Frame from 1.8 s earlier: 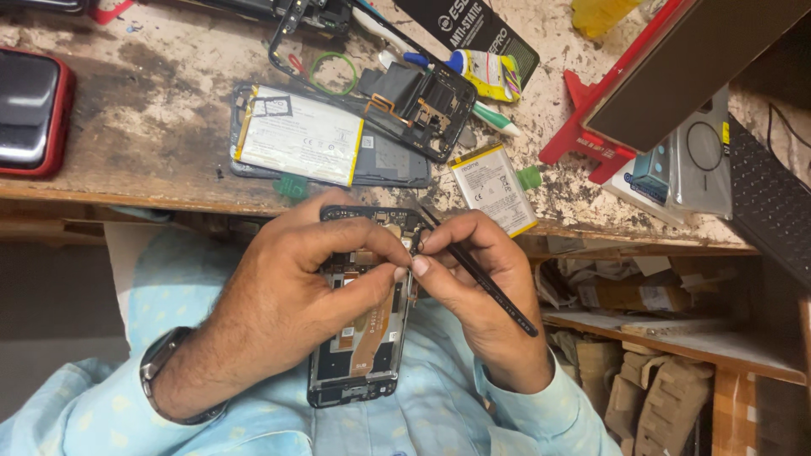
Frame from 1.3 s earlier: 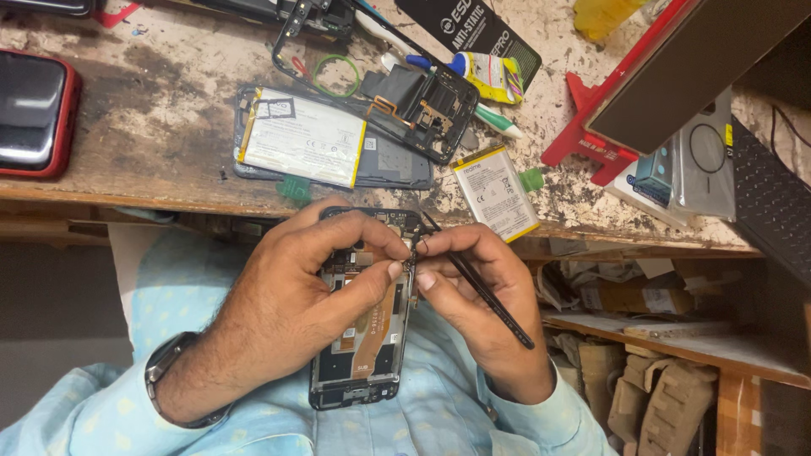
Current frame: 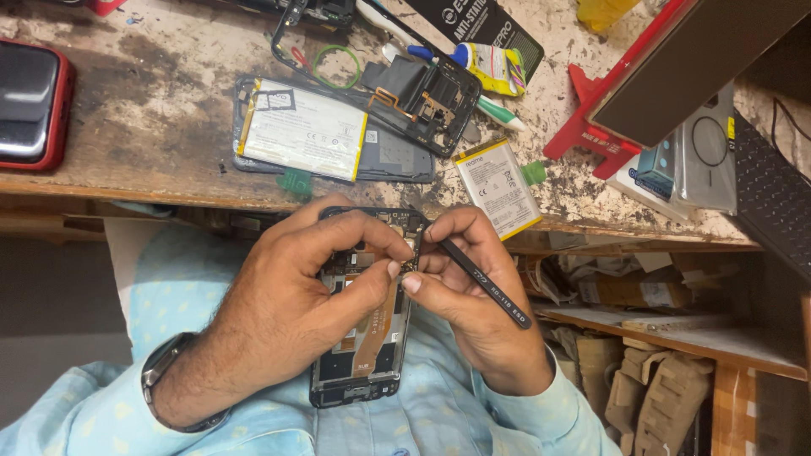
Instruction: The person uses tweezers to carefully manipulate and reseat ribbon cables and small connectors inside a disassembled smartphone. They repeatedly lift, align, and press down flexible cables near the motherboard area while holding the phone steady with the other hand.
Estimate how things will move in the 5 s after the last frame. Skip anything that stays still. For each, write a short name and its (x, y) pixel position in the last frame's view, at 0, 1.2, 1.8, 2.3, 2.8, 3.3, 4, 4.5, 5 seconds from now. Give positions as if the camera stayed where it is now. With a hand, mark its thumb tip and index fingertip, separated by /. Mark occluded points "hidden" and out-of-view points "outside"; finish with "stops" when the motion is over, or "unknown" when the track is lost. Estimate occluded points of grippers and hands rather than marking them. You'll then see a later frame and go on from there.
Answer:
left hand: (388, 271)/(394, 253) (397, 267)/(391, 235) stops
right hand: (411, 282)/(432, 232) (419, 272)/(440, 236) (416, 270)/(436, 239) (415, 271)/(435, 240) (417, 274)/(437, 245) (417, 270)/(437, 242) (416, 271)/(437, 246) stops

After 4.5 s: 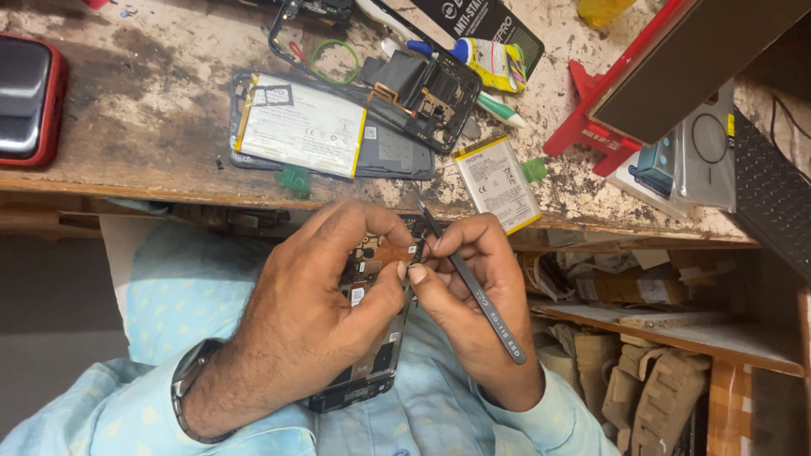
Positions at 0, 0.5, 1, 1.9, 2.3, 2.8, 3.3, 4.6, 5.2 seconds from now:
disassembled smartphone with orange ribbon cable: (369, 312) (369, 313) (365, 307) (373, 312) (375, 310) (377, 308) (377, 307) (385, 308) (391, 307)
black tweezers: (474, 286) (477, 282) (478, 275) (478, 283) (478, 283) (479, 288) (480, 290) (494, 284) (492, 285)
left hand: (395, 271)/(391, 235) (397, 274)/(394, 236) (388, 251)/(379, 219) (401, 240)/(407, 209) (400, 240)/(396, 227) (395, 242)/(386, 227) (397, 243)/(390, 235) (409, 249)/(402, 235) (403, 245)/(395, 234)
right hand: (418, 270)/(441, 245) (420, 272)/(442, 247) (427, 265)/(445, 236) (417, 277)/(441, 244) (419, 282)/(441, 245) (419, 284)/(438, 248) (420, 287)/(440, 253) (430, 269)/(451, 241) (426, 263)/(449, 236)

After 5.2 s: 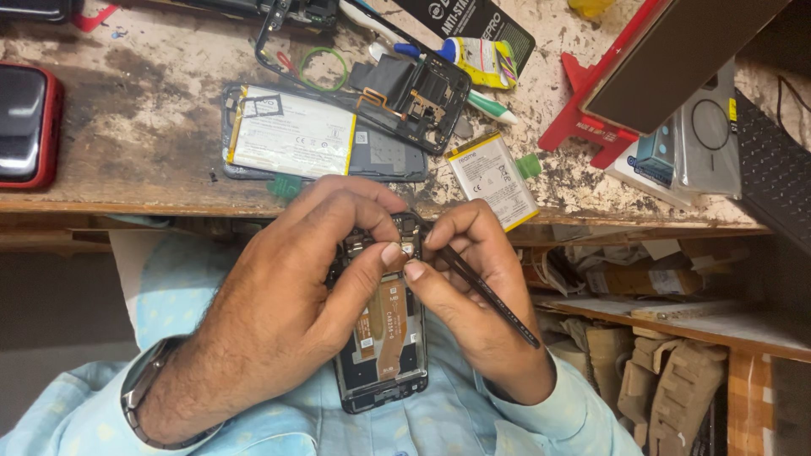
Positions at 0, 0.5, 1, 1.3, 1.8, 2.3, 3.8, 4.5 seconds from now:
left hand: (385, 250)/(378, 240) (394, 251)/(387, 239) (395, 257)/(388, 246) (395, 262)/(388, 247) (391, 272)/(393, 256) (392, 273)/(391, 257) (395, 267)/(395, 240) (390, 267)/(388, 246)
right hand: (414, 268)/(436, 239) (417, 262)/(435, 244) (422, 256)/(445, 231) (420, 256)/(446, 233) (419, 257)/(446, 230) (420, 250)/(445, 229) (427, 252)/(454, 230) (426, 258)/(456, 232)

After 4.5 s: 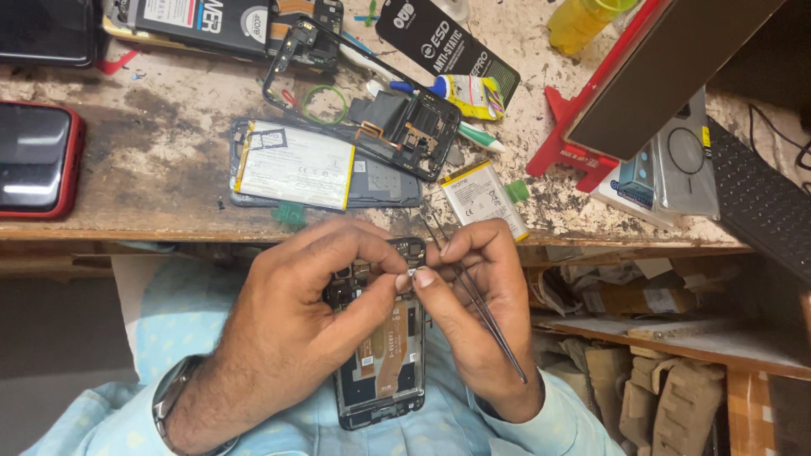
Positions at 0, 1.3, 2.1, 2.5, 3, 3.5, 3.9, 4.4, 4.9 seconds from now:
black tweezers: (476, 300) (467, 312) (462, 314) (459, 316) (463, 311) (460, 315) (483, 310) (523, 298) (516, 288)
left hand: (391, 285)/(388, 265) (397, 274)/(376, 235) (390, 276)/(393, 246) (392, 273)/(391, 248) (397, 270)/(394, 247) (392, 274)/(392, 247) (388, 277)/(388, 246) (384, 272)/(388, 240) (381, 270)/(385, 243)
right hand: (424, 276)/(452, 251) (411, 280)/(440, 255) (411, 282)/(440, 262) (410, 283)/(440, 265) (410, 280)/(438, 260) (413, 283)/(438, 265) (440, 284)/(462, 246) (482, 298)/(489, 281) (460, 286)/(472, 275)

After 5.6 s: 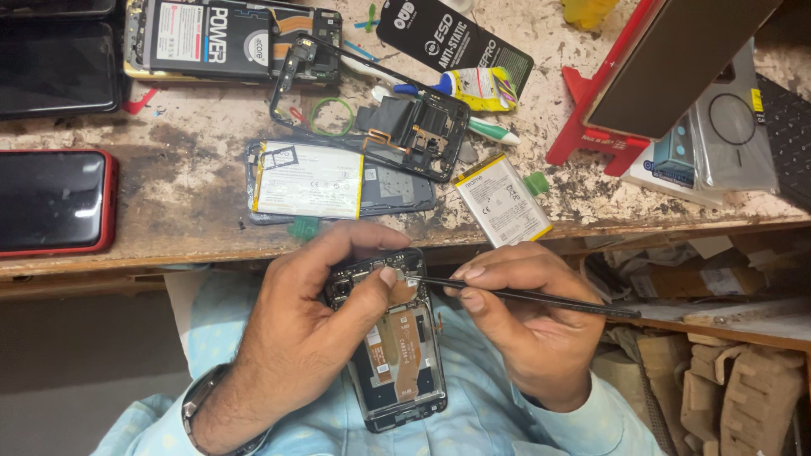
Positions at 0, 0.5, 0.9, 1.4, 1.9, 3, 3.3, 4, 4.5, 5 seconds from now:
black tweezers: (531, 296) (521, 284) (519, 284) (527, 295) (524, 297) (519, 298) (518, 299) stops
left hand: (385, 275)/(396, 246) (386, 278)/(391, 252) (393, 281)/(390, 256) (394, 287)/(382, 262) stops

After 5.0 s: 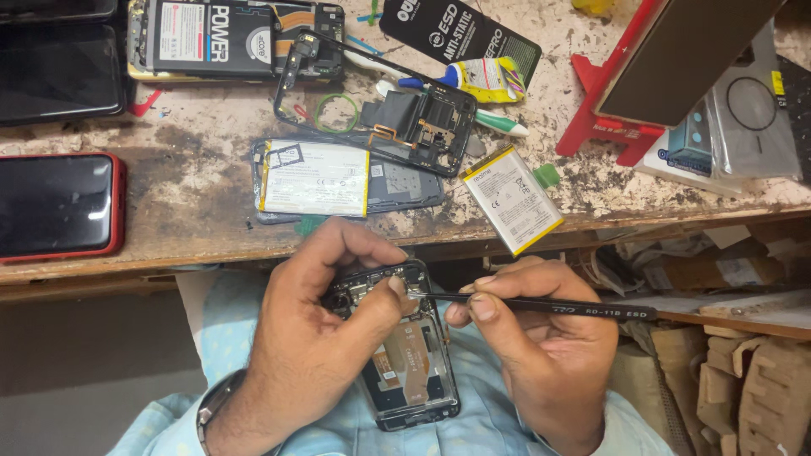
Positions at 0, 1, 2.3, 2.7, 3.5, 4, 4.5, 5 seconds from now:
black tweezers: (535, 305) (540, 306) (616, 310) (459, 304) (442, 313) (447, 313) (453, 311) (461, 311)
right hand: (483, 303)/(492, 285) (484, 303)/(494, 288) (625, 301)/(565, 288) (421, 299)/(430, 278) (409, 290)/(422, 284) (419, 291)/(433, 282) (421, 290)/(438, 283) (423, 293)/(441, 285)

